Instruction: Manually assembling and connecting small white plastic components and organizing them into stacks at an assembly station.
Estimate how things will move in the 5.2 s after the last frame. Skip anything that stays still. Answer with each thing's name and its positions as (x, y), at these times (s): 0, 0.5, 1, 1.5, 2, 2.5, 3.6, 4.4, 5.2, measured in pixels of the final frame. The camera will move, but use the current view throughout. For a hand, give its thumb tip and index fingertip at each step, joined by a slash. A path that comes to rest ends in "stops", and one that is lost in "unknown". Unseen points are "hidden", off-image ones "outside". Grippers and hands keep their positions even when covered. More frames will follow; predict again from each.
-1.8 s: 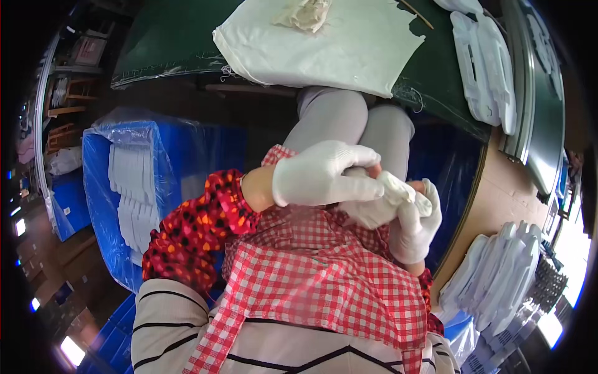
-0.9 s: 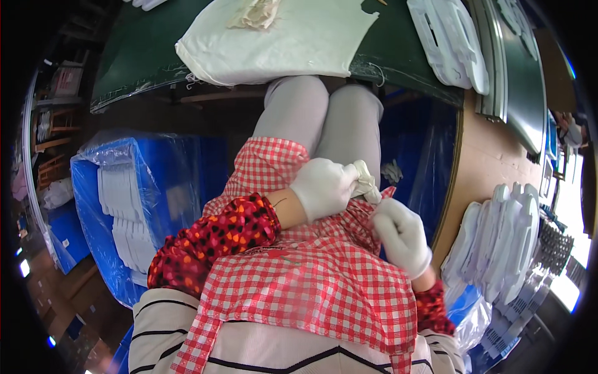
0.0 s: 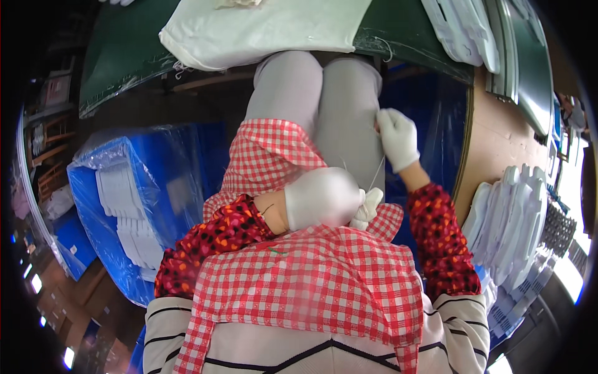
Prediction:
white cloth swab tied with string: (367, 208) (360, 192) (360, 194) (354, 209) (365, 158) (378, 104) (392, 198) (382, 112) (379, 115)
left hand: (349, 210)/(347, 205) (350, 184)/(344, 180) (353, 216)/(343, 182) (340, 204)/(336, 196) (356, 151)/(354, 137) (367, 98)/(366, 88) (403, 166)/(399, 152) (382, 95)/(370, 90) (381, 95)/(370, 93)
right hand: (378, 113)/(377, 123) (377, 230)/(383, 231) (408, 191)/(395, 215) (397, 204)/(390, 225) (362, 128)/(379, 132) (396, 86)/(398, 101) (399, 93)/(396, 123) (401, 107)/(390, 133) (414, 167)/(416, 166)

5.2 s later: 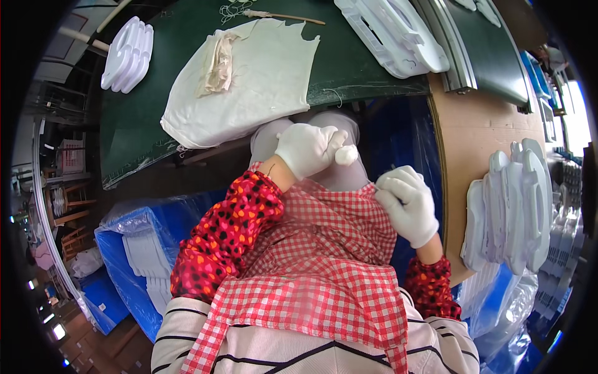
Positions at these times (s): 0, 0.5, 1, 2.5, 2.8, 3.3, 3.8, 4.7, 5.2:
white cloth swab tied with string: (346, 155) (361, 193) (352, 151) (352, 168) (357, 165) (341, 173) (345, 184) (344, 192) (348, 172)
left hand: (341, 138)/(335, 139) (371, 178)/(367, 200) (340, 144)/(334, 149) (328, 160)/(335, 160) (307, 147)/(308, 148) (340, 181)/(348, 178) (347, 175)/(351, 174) (350, 181)/(354, 171) (362, 187)/(357, 181)
right hand: (382, 192)/(384, 190) (464, 146)/(438, 182) (402, 129)/(387, 156) (366, 139)/(370, 130) (372, 140)/(378, 128) (339, 166)/(346, 155) (370, 178)/(366, 171) (365, 163)/(358, 173) (384, 139)/(372, 147)

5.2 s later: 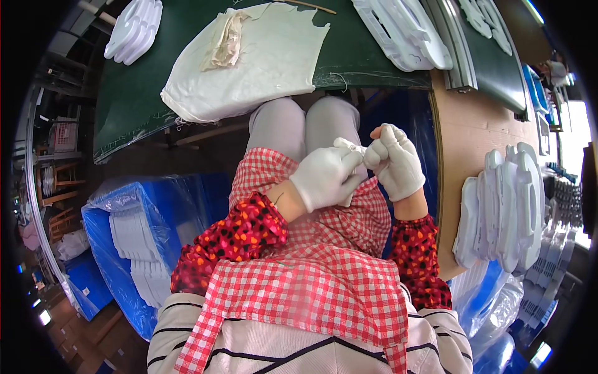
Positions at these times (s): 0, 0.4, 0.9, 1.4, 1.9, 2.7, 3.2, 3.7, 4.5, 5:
white cloth swab tied with string: (349, 154) (343, 173) (345, 166) stops
left hand: (362, 171)/(357, 165) (353, 156)/(358, 157) (338, 168)/(340, 164) (325, 186)/(333, 180) (333, 173)/(337, 166) (333, 178)/(340, 173) (334, 161)/(331, 160) (338, 161)/(329, 161) (341, 161)/(335, 158) (334, 153)/(332, 150)
right hand: (387, 125)/(375, 132) (386, 156)/(372, 168) (397, 170)/(401, 161) (353, 164)/(349, 160) (359, 165)/(355, 157) (359, 156)/(355, 158) (401, 154)/(396, 166) (389, 131)/(380, 132) (373, 132)/(363, 140) (359, 145)/(359, 152)

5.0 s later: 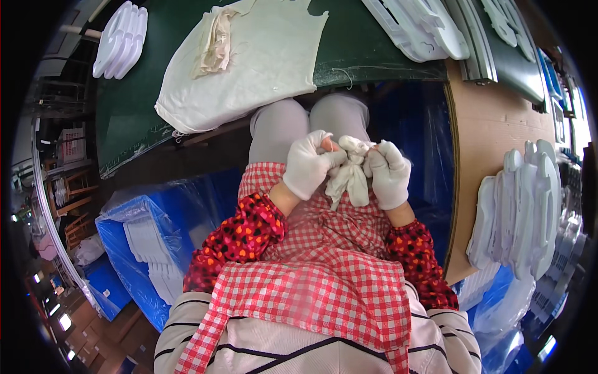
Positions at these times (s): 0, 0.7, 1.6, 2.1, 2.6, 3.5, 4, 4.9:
left hand: (342, 157)/(339, 155) (354, 151)/(351, 149) (335, 142)/(327, 146) (350, 149)/(343, 128) (358, 160)/(355, 153) (354, 160)/(352, 160) (356, 158)/(356, 157) (349, 169)/(350, 165)
right hand: (368, 149)/(368, 156) (370, 138)/(365, 150) (350, 155)/(351, 150) (354, 157)/(353, 152) (396, 138)/(387, 141) (383, 163)/(394, 138) (353, 166)/(364, 152) (386, 163)/(389, 151)

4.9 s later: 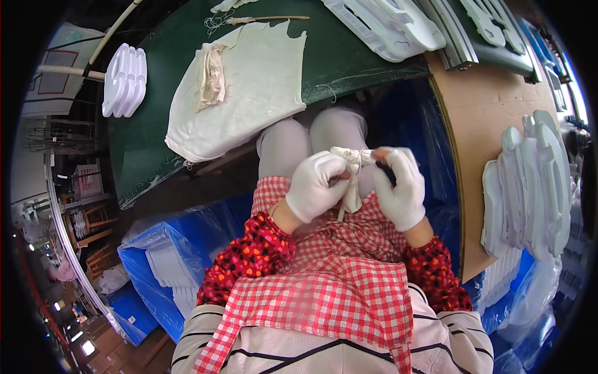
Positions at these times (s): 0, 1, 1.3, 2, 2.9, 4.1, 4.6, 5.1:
white cloth swab tied with string: (351, 176) (344, 174) (347, 176) (349, 178) (353, 175) (361, 178) (338, 180) (342, 179)
left hand: (347, 177)/(347, 174) (345, 190)/(346, 185) (348, 181)/(346, 182) (336, 168)/(335, 166) (331, 175)/(322, 170) (332, 143)/(336, 150) (315, 142)/(318, 155) (338, 163)/(340, 143)
right hand: (380, 167)/(380, 154) (360, 172)/(361, 163) (366, 172)/(364, 167) (374, 150)/(366, 164) (368, 175)/(370, 167) (367, 146)/(370, 164) (345, 159)/(347, 161) (349, 150)/(341, 161)

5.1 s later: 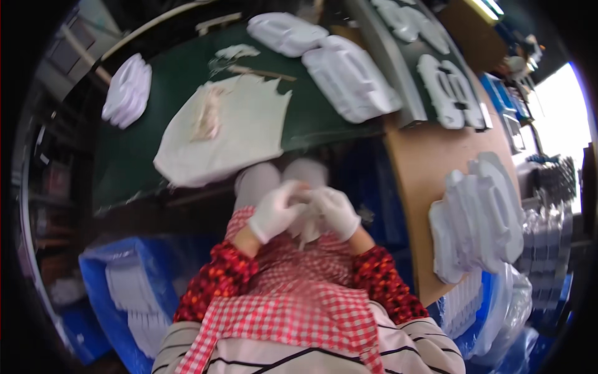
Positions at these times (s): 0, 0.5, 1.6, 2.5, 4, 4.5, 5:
white cloth swab tied with string: (305, 220) (292, 215) hidden (293, 210) stops
white plastic handle piece: (439, 92) (439, 92) (420, 79) (367, 78) hidden hidden hidden
white plastic handle piece: (430, 31) (430, 31) (429, 37) (475, 97) (387, 65) (372, 53) (373, 48)
white plastic handle piece: (396, 19) (396, 19) (396, 19) (396, 19) (369, 61) (362, 62) (352, 54)
left hand: (304, 200)/(306, 185) (281, 209)/(278, 201) (435, 111)/(445, 107) (348, 70)/(343, 75) (309, 129)/(307, 120) (329, 85)/(329, 92) (321, 112)/(327, 104)
right hand: (313, 191)/(305, 201) (283, 208)/(280, 212) (432, 50)/(443, 37) (394, 70)/(392, 62) (353, 51)/(355, 45) (369, 50)/(374, 48) (366, 64)/(366, 63)

